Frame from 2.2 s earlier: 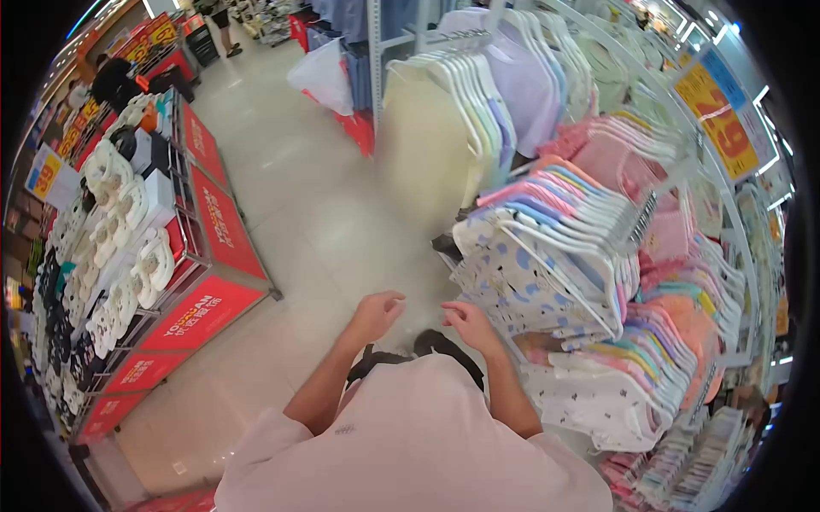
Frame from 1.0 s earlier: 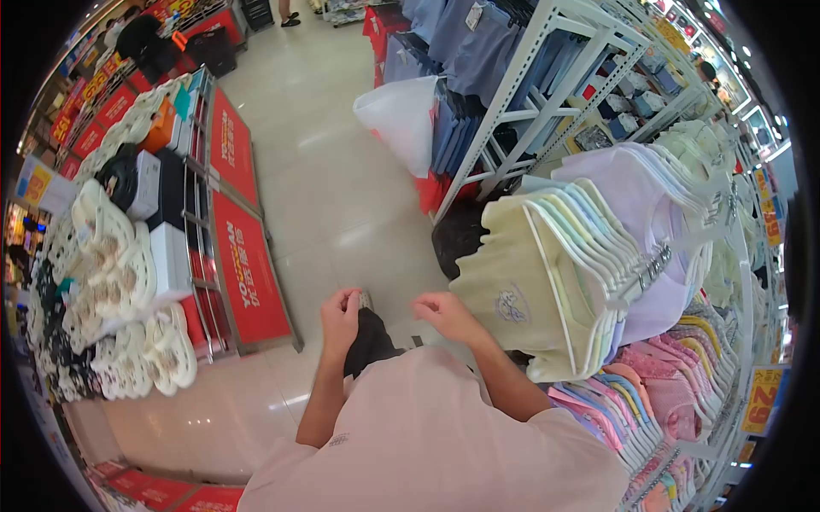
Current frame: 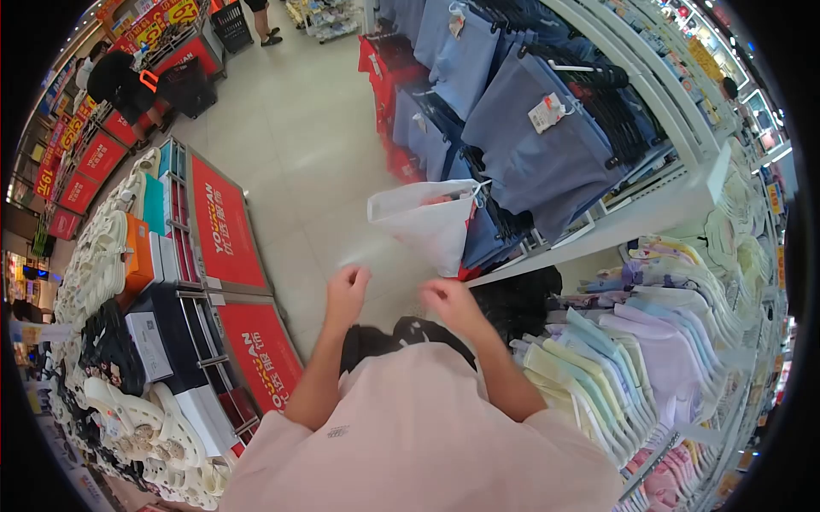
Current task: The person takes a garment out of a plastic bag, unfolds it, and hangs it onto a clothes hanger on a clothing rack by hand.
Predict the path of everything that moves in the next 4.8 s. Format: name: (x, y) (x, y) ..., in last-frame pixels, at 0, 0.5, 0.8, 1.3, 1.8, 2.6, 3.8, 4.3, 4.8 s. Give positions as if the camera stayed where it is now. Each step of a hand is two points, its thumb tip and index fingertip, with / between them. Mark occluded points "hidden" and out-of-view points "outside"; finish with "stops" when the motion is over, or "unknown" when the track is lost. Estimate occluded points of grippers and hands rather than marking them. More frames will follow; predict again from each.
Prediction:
peach printed pajama shorts: hidden hidden hidden hidden hidden (452, 233) (496, 494) (535, 511) outside
peach printed pajama top: hidden hidden hidden hidden hidden (457, 208) (493, 457) (548, 481) outside
left hand: (365, 268)/(366, 279) (415, 217)/(414, 215) (409, 224)/(411, 223) (389, 200)/(385, 204) (389, 207)/(386, 214) (400, 203)/(399, 224) (469, 474)/(490, 472) (553, 498)/(550, 495) outside
right hand: (426, 295)/(421, 289) (431, 226)/(431, 219) (427, 194)/(431, 192) (417, 237)/(431, 232) (427, 220)/(438, 228) (482, 263)/(496, 239) outside outside outside

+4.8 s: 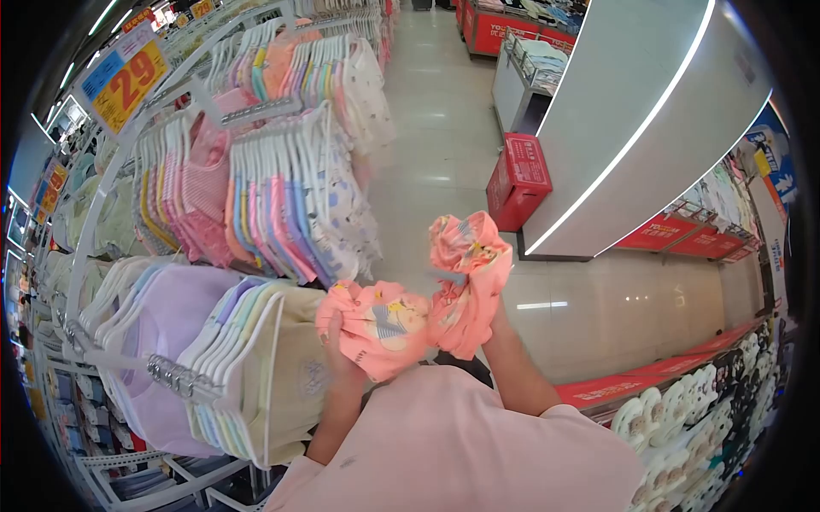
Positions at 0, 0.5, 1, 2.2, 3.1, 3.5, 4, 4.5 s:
peach printed pajama shorts: (468, 282) (548, 178) (475, 135) (392, 89) (390, 104) (369, 122) (370, 121) (357, 127)
peach printed pajama top: (378, 328) (409, 252) (382, 222) (246, 139) (243, 148) stops
left hand: (337, 311)/(350, 293) (393, 216)/(399, 207) (363, 184)/(361, 180) (239, 88)/(245, 87) (358, 124)/(349, 121) (352, 131)/(350, 132) (373, 127)/(357, 121) (319, 169)/(312, 157)
right hand: (469, 260)/(454, 251) (560, 152)/(541, 143) (481, 113)/(462, 112) (390, 70)/(374, 80) (385, 97)/(366, 95) (378, 107)/(358, 109) (368, 110)/(357, 118) (372, 86)/(358, 83)

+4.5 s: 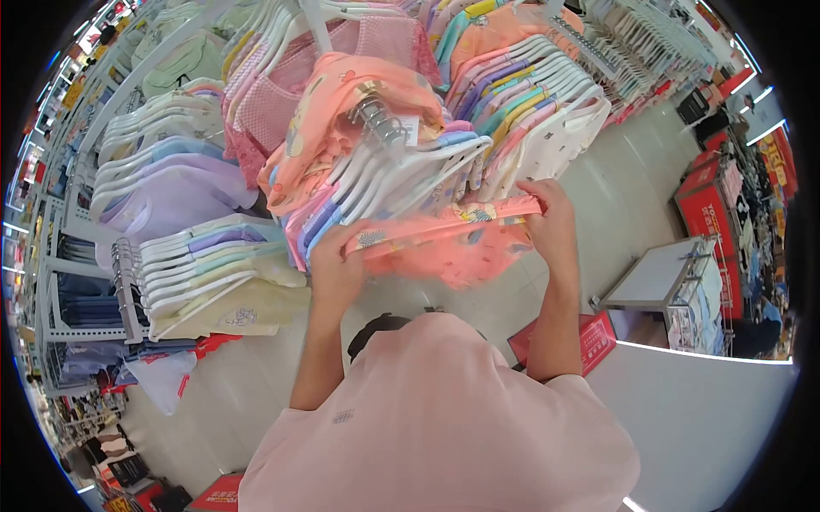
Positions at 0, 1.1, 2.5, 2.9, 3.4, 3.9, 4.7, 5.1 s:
peach printed pajama shorts: (446, 243) (434, 259) (426, 248) (431, 281) (427, 282) (424, 276) (450, 278) (457, 273)
left hand: (355, 247)/(365, 222) (367, 278)/(376, 256) (443, 293)/(438, 282) (435, 290)/(430, 271) (412, 289)/(403, 270) (404, 286)/(403, 266) (371, 259)/(359, 245) (398, 257)/(391, 239)
right hand: (531, 207)/(524, 183) (503, 209)/(482, 201) (436, 287)/(434, 257) (441, 280)/(445, 271) (441, 278)/(431, 261) (441, 268)/(437, 247) (466, 272)/(460, 247) (475, 277)/(470, 258)

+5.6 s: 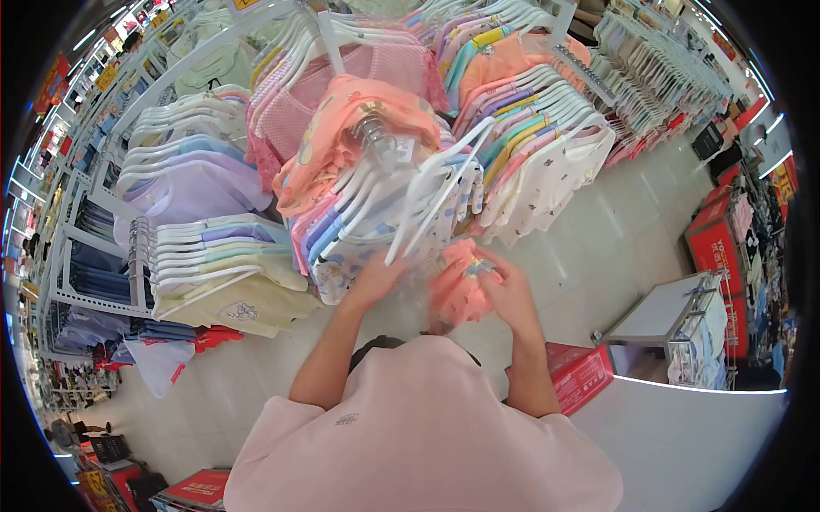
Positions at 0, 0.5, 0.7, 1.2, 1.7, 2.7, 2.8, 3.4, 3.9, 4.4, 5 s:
peach printed pajama shorts: (461, 283) (461, 251) (439, 254) (444, 341) (422, 289) (403, 281) (401, 280) (408, 268) (415, 261) (392, 258) (385, 271)
white clothes hanger: (433, 182) (526, 274) (531, 291) (520, 300) (500, 250) (421, 225) (418, 219) (412, 212) (410, 211) (395, 212) (395, 212)
left hand: (408, 263)/(412, 256) (448, 312)/(453, 290) (453, 323)/(455, 311) (438, 328)/(445, 322) (410, 303)/(409, 299) (358, 293)/(357, 301) (359, 288)/(356, 297) (356, 275)/(362, 275) (319, 271)/(348, 265) (373, 275)/(369, 265) (394, 304)/(384, 308)
right hand: (484, 273)/(478, 256) (490, 246)/(487, 217) (492, 238)/(488, 200) (457, 270)/(455, 241) (478, 284)/(474, 277) (475, 253)/(468, 256) (473, 250)/(466, 254) (464, 241)/(459, 245) (465, 242)/(460, 243) (444, 240)/(448, 223) (452, 261)/(453, 247)

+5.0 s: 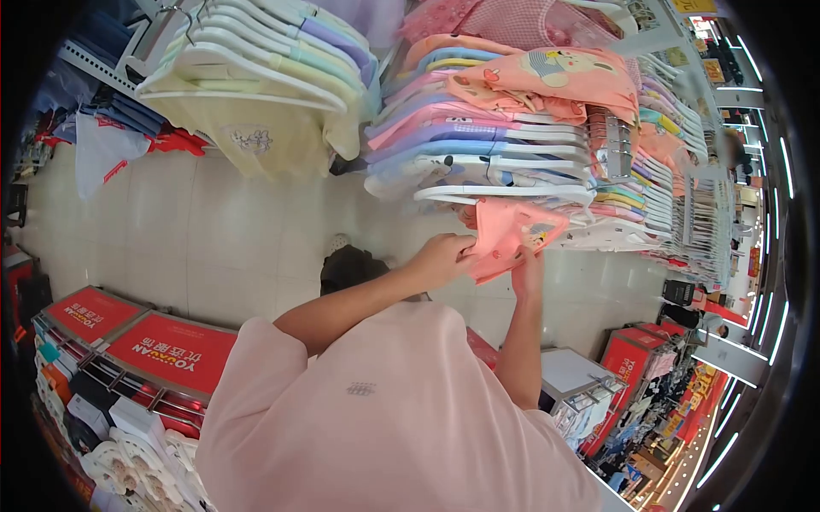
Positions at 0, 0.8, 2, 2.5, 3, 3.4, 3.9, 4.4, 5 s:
peach printed pajama shorts: (512, 234) (542, 216) (602, 252) stops
peach printed pajama top: (557, 77) (557, 77) (557, 77) (555, 74) (655, 126) (435, 195) (462, 208) (530, 277) (522, 271)
left hand: (477, 258)/(460, 253) (478, 211)/(474, 185) (444, 220)/(430, 217) (481, 240)/(477, 225) (466, 238)/(460, 219) (467, 179)/(488, 173) (500, 254)/(492, 221) (518, 287)/(522, 267) (526, 314)/(542, 306)
right hand: (521, 245)/(526, 233) (545, 229)/(553, 218) (583, 225)/(582, 220) (611, 151)/(623, 131) (695, 187)/(705, 171) (525, 285)/(527, 256) (501, 286)/(496, 243) (596, 308)/(596, 284) (542, 291)/(536, 270)

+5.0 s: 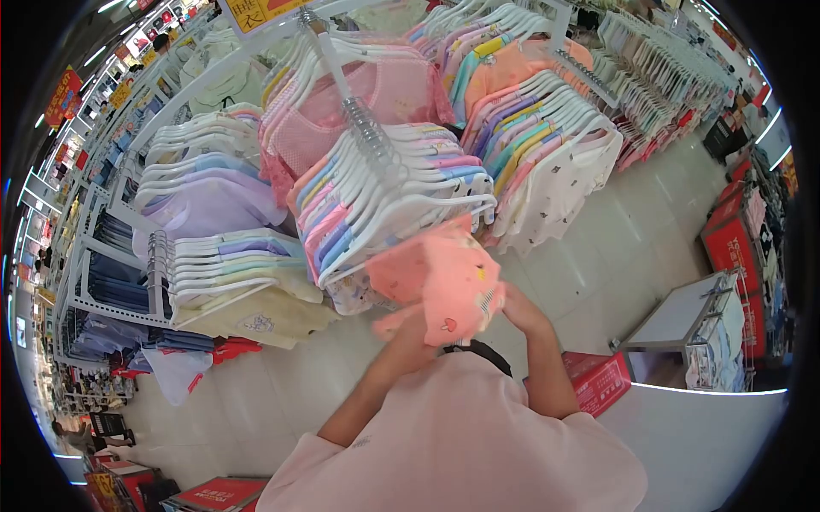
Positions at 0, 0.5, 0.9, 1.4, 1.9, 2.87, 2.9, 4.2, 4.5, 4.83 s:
peach printed pajama top: (455, 294) (443, 301) (432, 292) (400, 283) (423, 279) (454, 271) (455, 271) (433, 305) (422, 309) (444, 305)
left hand: (446, 331)/(458, 315) (449, 342)/(454, 327) (426, 318)/(431, 308) (384, 302)/(380, 281) (431, 312)/(437, 305) (407, 277)/(415, 270) (407, 277)/(416, 270) (390, 284)/(411, 279) (376, 280)/(392, 283) (432, 297)/(438, 279)
right hand: (483, 297)/(473, 283) (457, 301)/(442, 281) (461, 297)/(450, 301) (466, 291)/(462, 307) (456, 280)/(443, 274) (514, 251)/(501, 248) (520, 249)/(506, 245) (450, 289)/(443, 254) (448, 280)/(437, 263) (444, 288)/(436, 284)

